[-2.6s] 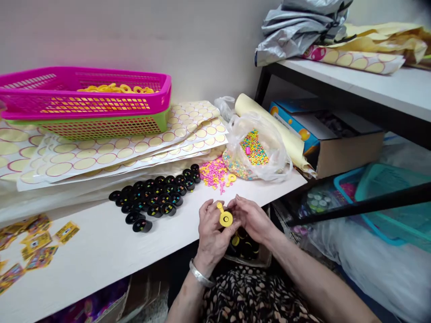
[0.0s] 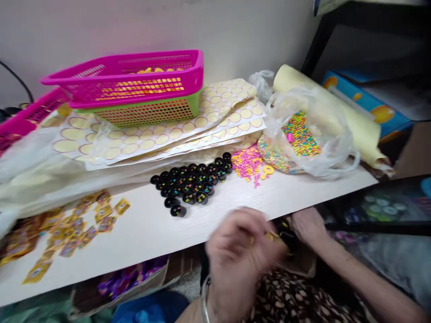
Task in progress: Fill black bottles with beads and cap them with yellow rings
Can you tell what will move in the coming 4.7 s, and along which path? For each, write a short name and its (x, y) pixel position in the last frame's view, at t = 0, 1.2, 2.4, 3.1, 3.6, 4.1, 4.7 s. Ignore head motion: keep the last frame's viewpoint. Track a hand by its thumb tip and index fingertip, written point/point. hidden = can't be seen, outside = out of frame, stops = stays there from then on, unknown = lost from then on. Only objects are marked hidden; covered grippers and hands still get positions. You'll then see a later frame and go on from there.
yellow ring cap: (268, 170) (268, 170) (268, 170) (272, 173) (275, 175) (260, 196) (262, 197)
left hand: (244, 220)/(242, 225) (263, 202)/(259, 196) (262, 202)/(263, 198) (265, 203)/(262, 196) (263, 206)/(261, 193) (249, 194)/(251, 192) (264, 190)/(263, 189)
right hand: (290, 216)/(292, 212) (274, 184)/(275, 189) (266, 198)/(259, 201) (275, 173)/(264, 172) (273, 179)/(268, 171) (260, 201)/(254, 189) (263, 187)/(257, 190)

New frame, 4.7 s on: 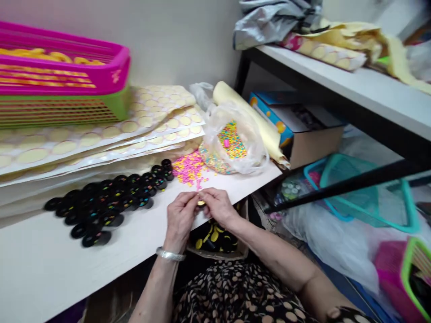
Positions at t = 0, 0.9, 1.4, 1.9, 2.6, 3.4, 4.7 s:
black bottle: (200, 205) (204, 206) (200, 204) (205, 216) (249, 258) (251, 257) hidden
yellow ring cap: (201, 203) (204, 203) (200, 199) (205, 212) (252, 257) (254, 257) hidden
left hand: (201, 196)/(202, 195) (201, 193)/(200, 201) (202, 189)/(199, 199) (214, 217)/(208, 208) (264, 274)/(261, 247) (262, 271)/(262, 254) (197, 193)/(199, 196)
right hand: (201, 193)/(197, 197) (198, 190)/(200, 198) (199, 189)/(200, 195) (211, 206)/(211, 207) (260, 267)/(242, 241) (254, 267)/(243, 244) (231, 220)/(231, 213)

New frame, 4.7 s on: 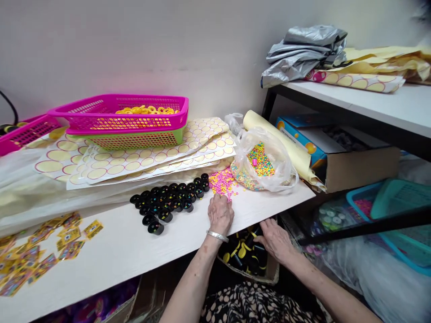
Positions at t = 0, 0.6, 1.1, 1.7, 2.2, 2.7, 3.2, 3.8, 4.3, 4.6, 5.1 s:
left hand: (227, 202)/(229, 205) (220, 205)/(222, 208) (221, 203)/(222, 205) (226, 199)/(221, 200) (228, 202)/(224, 202) (205, 191)/(203, 190) (208, 187)/(205, 183) (233, 212)/(231, 204) (239, 216)/(234, 208) stops
right hand: (258, 234)/(259, 228) (228, 202)/(226, 203) (231, 202)/(230, 202) (310, 205)/(301, 205) outside/(429, 260) unknown

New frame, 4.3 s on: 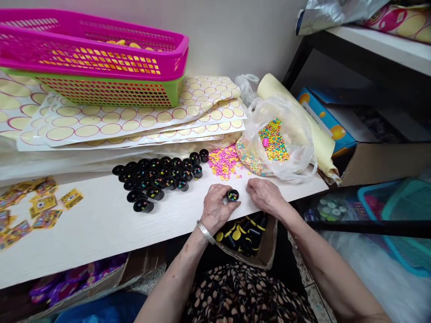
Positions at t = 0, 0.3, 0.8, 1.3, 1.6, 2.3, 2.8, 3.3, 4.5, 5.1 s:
pink plastic basket: (91, 45) (91, 45) (91, 45) (91, 45) (91, 45) (91, 45) (91, 45) (91, 45) outside outside
pile of yellow rings: (114, 56) (114, 56) (114, 56) (114, 56) (114, 56) (114, 56) (114, 56) (114, 56) (129, 36) (164, 60)
left hand: (239, 202)/(235, 194) (239, 203)/(235, 194) (239, 202)/(236, 195) (237, 201)/(237, 196) (234, 202)/(237, 197) (238, 202)/(235, 194) (235, 202)/(232, 189) (175, 132)/(155, 101) (113, 66)/(120, 64) (170, 81)/(169, 78)
right hand: (250, 190)/(251, 193) (250, 187)/(252, 191) (248, 189)/(245, 192) (241, 197)/(234, 201) (242, 198)/(234, 202) (263, 231)/(262, 236) (265, 163)/(260, 165) (257, 138)/(253, 139) (274, 121)/(273, 124) (240, 148)/(248, 143)

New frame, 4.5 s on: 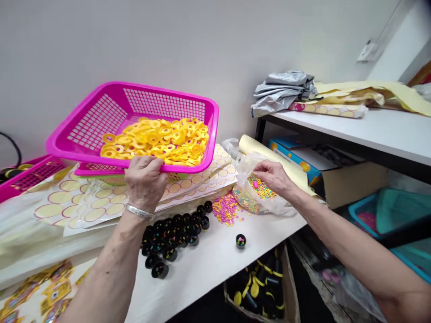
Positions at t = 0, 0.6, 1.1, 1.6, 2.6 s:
pink plastic basket: (138, 127) (175, 132) (191, 133) (207, 139) (230, 145)
plastic bag of colorful beads: (261, 188) (264, 182) (265, 177) (270, 178) (282, 182)
pile of yellow rings: (158, 142) (179, 149) (187, 151) (198, 158) (221, 162)
left hand: (161, 169)/(164, 166) (191, 170)/(191, 169) (204, 172)/(204, 170) (213, 173)/(211, 175) (226, 176)/(229, 175)
right hand: (255, 174)/(256, 175) (239, 194)/(244, 189) (269, 169)/(266, 169) unknown

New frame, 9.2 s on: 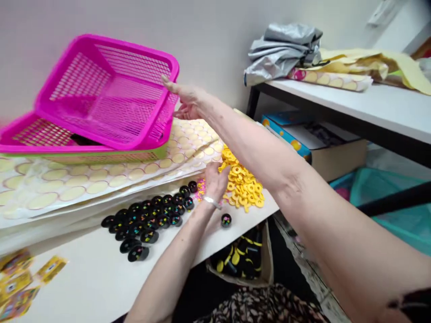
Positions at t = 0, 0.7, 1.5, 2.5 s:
pink plastic basket: (108, 92) (89, 122) stops
yellow ring cap: hidden hidden (243, 212) (228, 220)
right hand: (162, 71)/(172, 95) (242, 213)/(248, 212) (242, 218)/(244, 213) (229, 225)/(227, 220)

